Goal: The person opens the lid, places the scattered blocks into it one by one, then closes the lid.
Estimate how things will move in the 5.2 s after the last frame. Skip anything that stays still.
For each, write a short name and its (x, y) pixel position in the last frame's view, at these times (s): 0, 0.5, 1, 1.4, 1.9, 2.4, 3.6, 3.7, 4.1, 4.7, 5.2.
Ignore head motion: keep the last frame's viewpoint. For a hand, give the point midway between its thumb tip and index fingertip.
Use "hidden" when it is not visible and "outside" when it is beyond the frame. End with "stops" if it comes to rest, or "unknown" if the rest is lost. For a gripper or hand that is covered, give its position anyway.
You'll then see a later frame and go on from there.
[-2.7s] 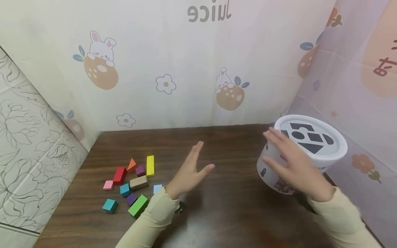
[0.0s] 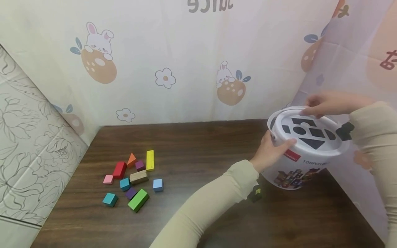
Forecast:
white toy block bucket: (293, 163) (295, 164) (285, 165) (256, 161) (227, 170) (220, 175) (218, 175) stops
white shape-sorter lid: (310, 132) (311, 133) (296, 133) (265, 131) (232, 138) (223, 143) stops
left hand: (293, 134) (293, 134) (274, 133) (246, 129) (214, 132) (203, 137) stops
right hand: (312, 113) (303, 109) (296, 111) (265, 111) (232, 115) (220, 119) (228, 132) (229, 135) (240, 123) (227, 163) (226, 168)

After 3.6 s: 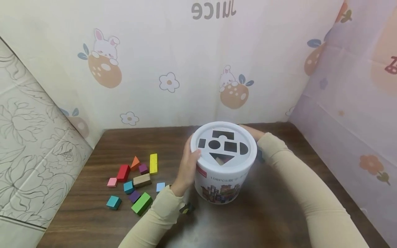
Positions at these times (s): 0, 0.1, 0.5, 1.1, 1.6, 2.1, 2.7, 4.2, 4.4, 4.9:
white shape-sorter lid: (223, 146) (223, 145) (224, 146) (223, 145) (224, 146) (224, 144) (232, 120) (275, 153) (275, 155) (274, 158)
right hand: (231, 136) (232, 138) (243, 126) (230, 167) (229, 172) (227, 163) (261, 129) (308, 152) (306, 159) (306, 163)

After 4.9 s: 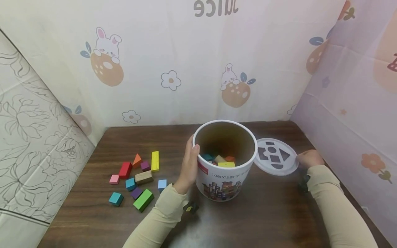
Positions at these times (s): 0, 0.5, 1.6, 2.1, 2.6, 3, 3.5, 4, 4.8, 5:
long yellow block: (155, 161) (155, 161) (155, 161) (155, 161) (155, 161) (156, 165) (157, 159) (160, 144) (199, 122) (215, 128)
left hand: (204, 139) (204, 139) (204, 139) (181, 131) (168, 143) (166, 158) (164, 158) (163, 146) (204, 124) (222, 129)
right hand: (307, 162) (294, 141) (256, 134) stops

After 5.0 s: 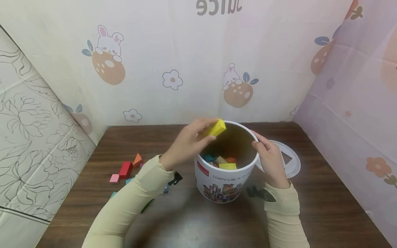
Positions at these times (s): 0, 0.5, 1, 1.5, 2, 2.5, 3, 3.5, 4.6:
long yellow block: (216, 129) (233, 146) (224, 151) (216, 156) (207, 161) stops
light blue cube: (166, 189) (166, 189) (166, 189) (166, 189) (166, 189) (166, 189) (163, 185) (162, 184) (169, 146)
left hand: (223, 130) (241, 147) (240, 156) (238, 150) (215, 132) (183, 149) (174, 178) (173, 185) (176, 144)

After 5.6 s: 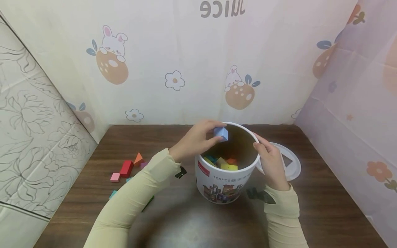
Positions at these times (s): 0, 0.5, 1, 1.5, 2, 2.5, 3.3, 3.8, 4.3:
light blue cube: (221, 134) (228, 144) (214, 158) stops
long green block: (148, 204) (148, 204) (148, 204) (148, 204) (148, 204) (148, 204) (145, 199) (159, 187) (169, 158)
left hand: (231, 134) (240, 144) (237, 143) (206, 134) (174, 158) (155, 188) (154, 197) (168, 181) (178, 151)

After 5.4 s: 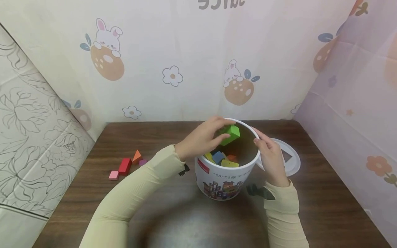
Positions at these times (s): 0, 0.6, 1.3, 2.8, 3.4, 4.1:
long green block: (230, 135) (237, 159) stops
long natural wood block: hidden hidden hidden (147, 173) (147, 173) (161, 151)
left hand: (239, 131) (238, 133) (203, 127) (154, 174) (150, 174) (166, 150)

